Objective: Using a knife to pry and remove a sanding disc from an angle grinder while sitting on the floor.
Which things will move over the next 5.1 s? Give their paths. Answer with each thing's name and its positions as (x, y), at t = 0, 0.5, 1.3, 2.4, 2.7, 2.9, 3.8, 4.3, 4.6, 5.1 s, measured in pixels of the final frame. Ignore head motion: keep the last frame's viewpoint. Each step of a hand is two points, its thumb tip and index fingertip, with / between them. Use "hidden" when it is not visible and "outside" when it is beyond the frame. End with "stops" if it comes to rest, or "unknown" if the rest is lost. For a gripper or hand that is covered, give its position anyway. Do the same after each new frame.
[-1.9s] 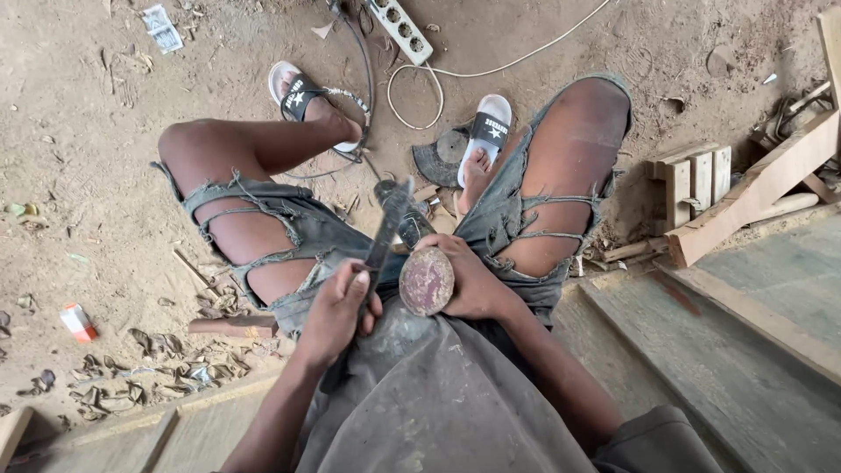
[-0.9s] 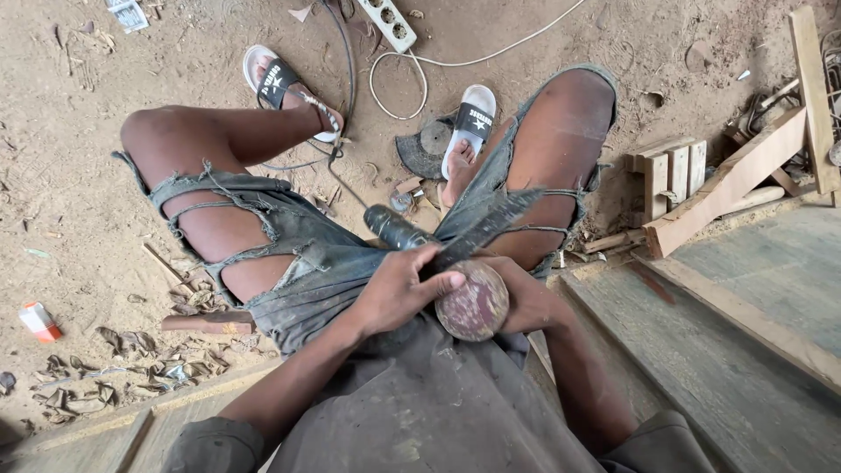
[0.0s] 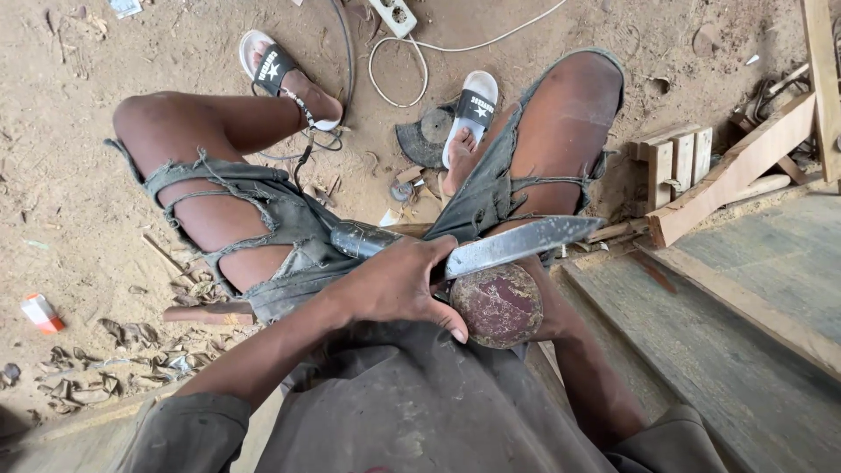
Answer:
long knife with black handle: (453, 263) (467, 264) (446, 283) (406, 242) (407, 241) (391, 222) (394, 242) (412, 311) (363, 214) (516, 347)
dark angle grinder with maroon sanding disc: (423, 265) (422, 270) (427, 261) (424, 176) (414, 194) (407, 200) (383, 180) (394, 169) (409, 187) (404, 175)
left hand: (467, 344)/(451, 273) (477, 352)/(461, 267) (468, 343)/(429, 291) (427, 268)/(395, 284) (432, 260)/(398, 272) (420, 237)/(383, 253) (395, 244)/(376, 289) (428, 330)/(400, 332) (408, 242)/(361, 237) (497, 347)/(472, 350)
right hand: (483, 333)/(478, 251) (511, 335)/(480, 249) (465, 322)/(459, 263) (430, 227)/(430, 218) (414, 238)/(423, 213) (408, 242)/(421, 222) (388, 220)/(399, 187) (388, 197)/(405, 165) (400, 209)/(419, 189) (409, 180)/(415, 184)

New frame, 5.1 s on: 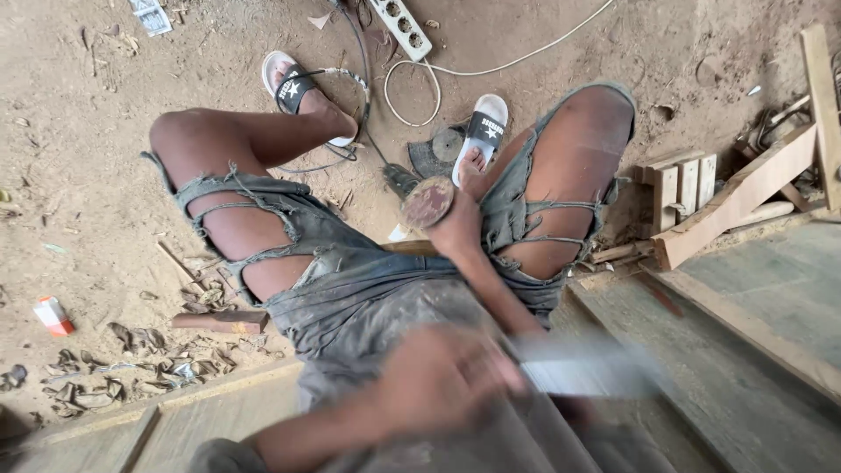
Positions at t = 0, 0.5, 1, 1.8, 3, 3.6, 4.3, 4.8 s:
long knife with black handle: (526, 368) (383, 220) (353, 217) (345, 223) (422, 264) (413, 249) (481, 370) (381, 217)
dark angle grinder with maroon sanding disc: (417, 196) (406, 222) (417, 227) (430, 229) (436, 218) (424, 214) (412, 152) (433, 178)
left hand: (508, 367)/(482, 369) (373, 215)/(371, 264) (356, 229)/(384, 196) (385, 226)/(340, 227) (462, 302)/(412, 275) (431, 247)/(400, 279) (487, 358)/(442, 366) (388, 219)/(370, 250)
right hand: (422, 201)/(427, 204) (420, 233)/(421, 224) (429, 278)/(435, 232) (439, 284)/(449, 246) (433, 277)/(456, 235) (424, 253)/(445, 231) (406, 192)/(436, 159) (447, 195)/(461, 204)

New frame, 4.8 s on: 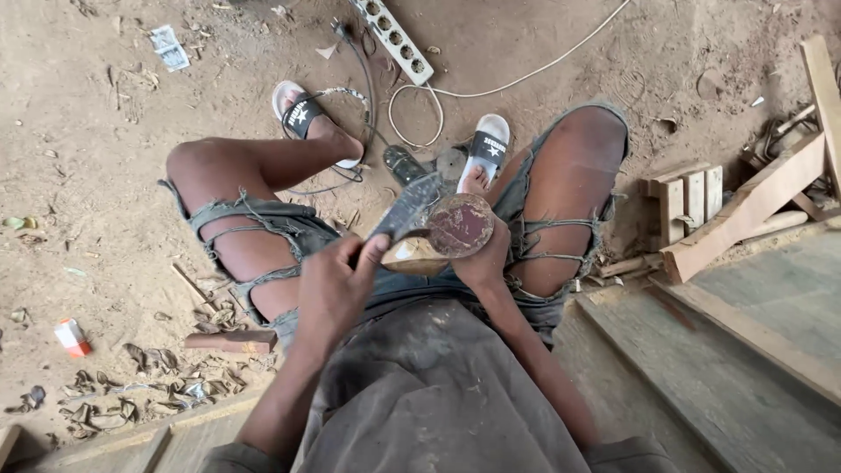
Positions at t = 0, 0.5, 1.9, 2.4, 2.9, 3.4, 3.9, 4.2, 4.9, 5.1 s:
long knife with black handle: (381, 236) (359, 243) (420, 264) (415, 277) (437, 287) (379, 258) (409, 259) (417, 266) (416, 260) (371, 248)
dark angle grinder with maroon sanding disc: (431, 197) (433, 204) (434, 213) (424, 191) (431, 193) (415, 209) (423, 207) (431, 197) (430, 207) (416, 209)
left hand: (387, 239)/(370, 268) (401, 256)/(366, 250) (442, 279)/(410, 290) (435, 280)/(407, 310) (434, 298)/(418, 335) (420, 280)/(377, 267) (459, 289)/(400, 268) (456, 288)/(408, 287) (424, 267)/(405, 284) (408, 266)/(372, 266)
right hand: (445, 213)/(459, 222) (448, 236)/(458, 221) (413, 268)/(461, 212) (436, 229)/(453, 204) (442, 227)/(455, 210) (425, 223)/(447, 237) (425, 294)/(454, 214) (421, 273)/(466, 207) (434, 250)/(451, 219) (438, 253)/(450, 222)

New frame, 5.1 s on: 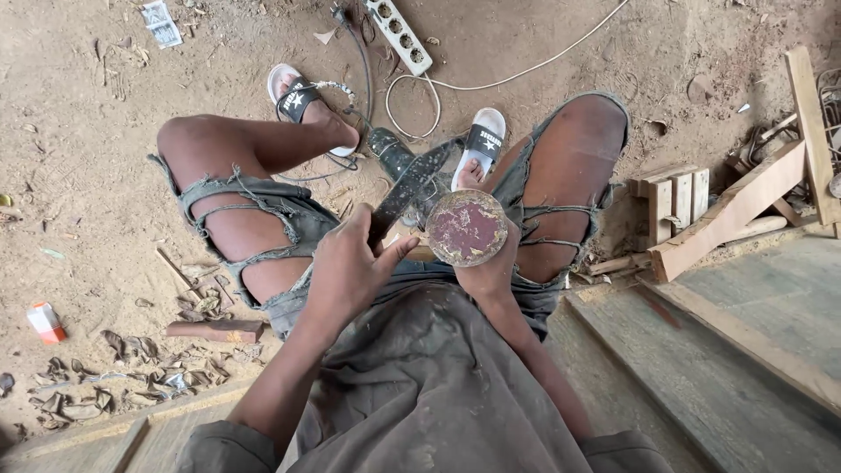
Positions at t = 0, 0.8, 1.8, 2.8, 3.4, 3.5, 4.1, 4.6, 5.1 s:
long knife with black handle: (378, 223) (414, 259) (384, 246) (399, 255) (408, 258) (412, 261) (423, 328) (377, 243) (404, 251)
dark angle grinder with maroon sanding disc: (423, 188) (423, 201) (412, 231) (428, 213) (428, 208) (431, 206) (430, 205) (421, 211) (423, 209)
left hand: (415, 243)/(378, 242) (452, 276)/(406, 268) (385, 257)/(392, 247) (445, 284)/(394, 266) (447, 281)/(397, 279) (446, 281)/(399, 285) (465, 334)/(417, 328) (417, 258)/(373, 256) (441, 265)/(394, 268)
right hand: (443, 234)/(457, 202) (428, 253)/(446, 218) (408, 282)/(424, 253) (419, 276)/(450, 223) (424, 270)/(447, 224) (422, 266)/(448, 223) (420, 247)/(439, 224) (408, 257)/(440, 226) (430, 261)/(448, 223)

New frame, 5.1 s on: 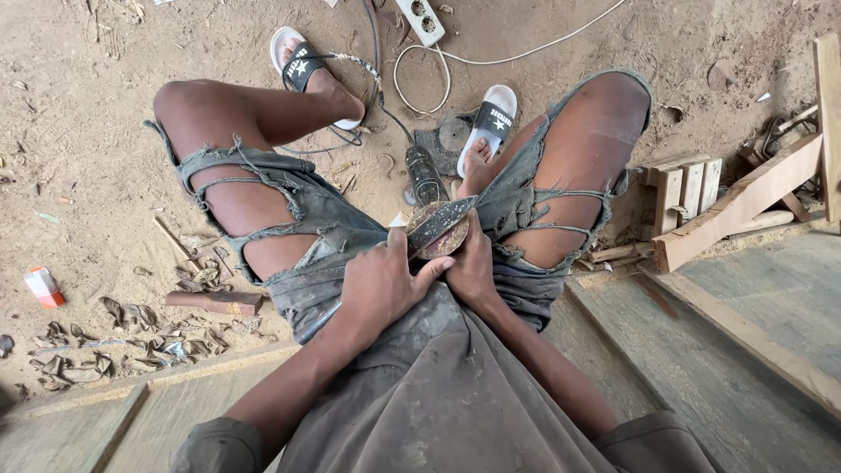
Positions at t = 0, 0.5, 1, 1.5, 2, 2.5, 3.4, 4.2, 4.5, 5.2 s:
long knife with black handle: (411, 242) (411, 249) (429, 306) (361, 218) (368, 228) (363, 217) (358, 218) (358, 224) (350, 223) (384, 198)
left hand: (449, 259)/(400, 258) (442, 259)/(399, 268) (468, 321)/(424, 322) (406, 241)/(357, 230) (404, 224)/(374, 231) (385, 221)/(387, 208) (381, 217)/(370, 203) (389, 216)/(375, 213) (373, 219)/(362, 212) (395, 194)/(391, 221)
right hand: (436, 252)/(456, 213) (433, 255)/(451, 203) (416, 241)/(443, 201) (419, 249)/(446, 214) (417, 252)/(445, 220) (416, 253)/(442, 215) (418, 250)/(442, 211) (417, 249)/(441, 211) (418, 248)/(442, 210) (419, 260)/(441, 210)

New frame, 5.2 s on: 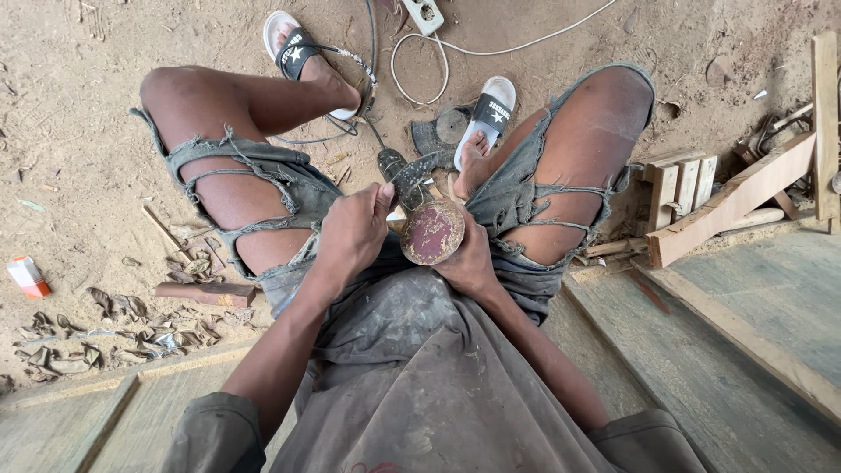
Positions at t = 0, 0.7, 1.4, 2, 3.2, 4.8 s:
long knife with black handle: (381, 194) (399, 226) (396, 254) (362, 230) (154, 235) outside
dark angle grinder with maroon sanding disc: (417, 201) (419, 196) (421, 196) (417, 194) (441, 239) (416, 201)
left hand: (393, 190)/(388, 217) (442, 266)/(399, 214) (440, 257)/(402, 243) (396, 228)/(365, 218) (204, 141)/(248, 169) (374, 188)/(402, 152)
right hand: (416, 257)/(439, 207) (422, 241)/(444, 212) (429, 241)/(443, 209) (418, 239)/(450, 193) (460, 291)/(487, 246) (448, 234)/(445, 179)

